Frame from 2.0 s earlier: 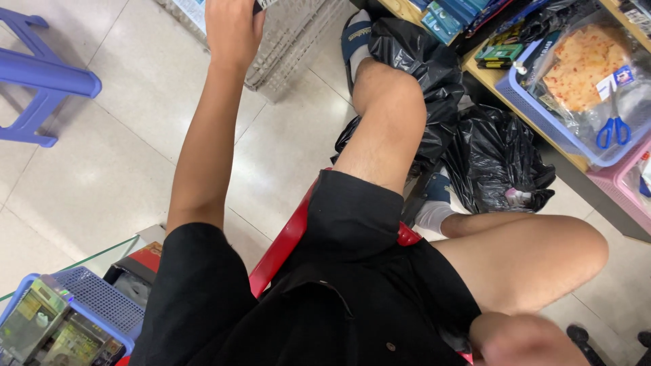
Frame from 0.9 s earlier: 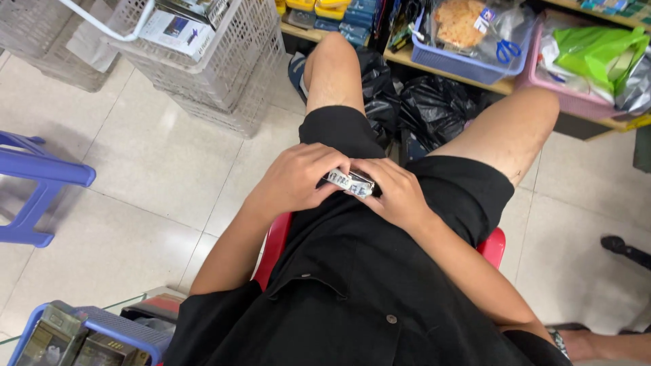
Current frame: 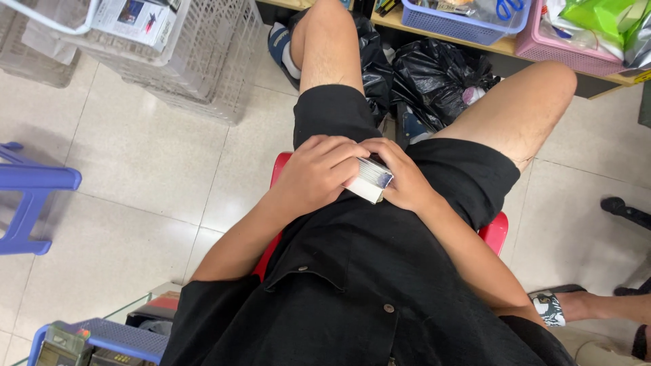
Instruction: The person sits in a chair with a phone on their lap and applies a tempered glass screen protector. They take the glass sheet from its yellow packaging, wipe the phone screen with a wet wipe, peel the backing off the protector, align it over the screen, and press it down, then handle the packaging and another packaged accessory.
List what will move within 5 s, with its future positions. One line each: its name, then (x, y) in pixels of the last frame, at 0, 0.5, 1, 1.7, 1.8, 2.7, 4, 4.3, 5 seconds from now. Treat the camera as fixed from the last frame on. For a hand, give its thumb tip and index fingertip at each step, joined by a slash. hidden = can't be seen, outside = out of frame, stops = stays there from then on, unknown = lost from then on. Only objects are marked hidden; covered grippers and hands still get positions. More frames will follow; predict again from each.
anti-static screen protector box: (369, 179) (375, 163) (413, 138) (445, 144) (451, 147) (351, 104) (444, 114) stops
white protector sleeve: hidden hidden hidden hidden hidden (453, 168) (429, 220) (448, 222) (465, 147)
white sleeved protector pack: hidden hidden hidden hidden hidden (455, 167) (575, 178) stops
left hand: (356, 173)/(351, 171) (370, 168)/(362, 148) (385, 179)/(374, 112) (419, 193)/(382, 89) (421, 200)/(401, 89) (328, 140)/(291, 77) (425, 223)/(495, 180) (442, 235)/(479, 197) (453, 185)/(505, 114)
right hand: (363, 183)/(359, 150) (365, 172)/(369, 144) (397, 171)/(408, 140) (458, 123)/(418, 114) (470, 121)/(423, 112) (479, 161)/(483, 151) (485, 204)/(516, 193) (494, 216)/(508, 201) (499, 149)/(528, 141)

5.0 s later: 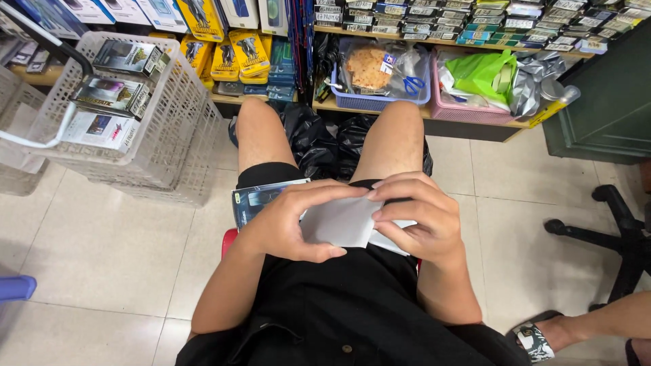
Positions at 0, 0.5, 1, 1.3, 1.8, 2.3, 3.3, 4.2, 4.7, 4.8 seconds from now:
white protector sleeve: (339, 222) (342, 227) (335, 230) (337, 228) (310, 195) (321, 237) (300, 214) (329, 218) (327, 237) (322, 236)
black tempered glass protector: hidden hidden hidden hidden (391, 221) (353, 226) (319, 169) (352, 191) (358, 212) (361, 212)
left hand: (338, 254)/(362, 191) (333, 248)/(362, 200) (331, 257)/(360, 216) (333, 254)/(360, 210) (315, 197)/(343, 177) (325, 246)/(373, 214) (280, 166)/(333, 165) (325, 187)/(366, 191) (339, 210)/(376, 203) (335, 212)/(366, 197)
right hand: (368, 218)/(380, 209) (367, 230)/(371, 213) (378, 231)/(376, 215) (373, 223)/(370, 213) (441, 201)/(434, 195) (384, 190)/(383, 194) (307, 288)/(286, 234) (380, 208)/(348, 158) (381, 185)/(386, 168) (386, 188)/(392, 173)

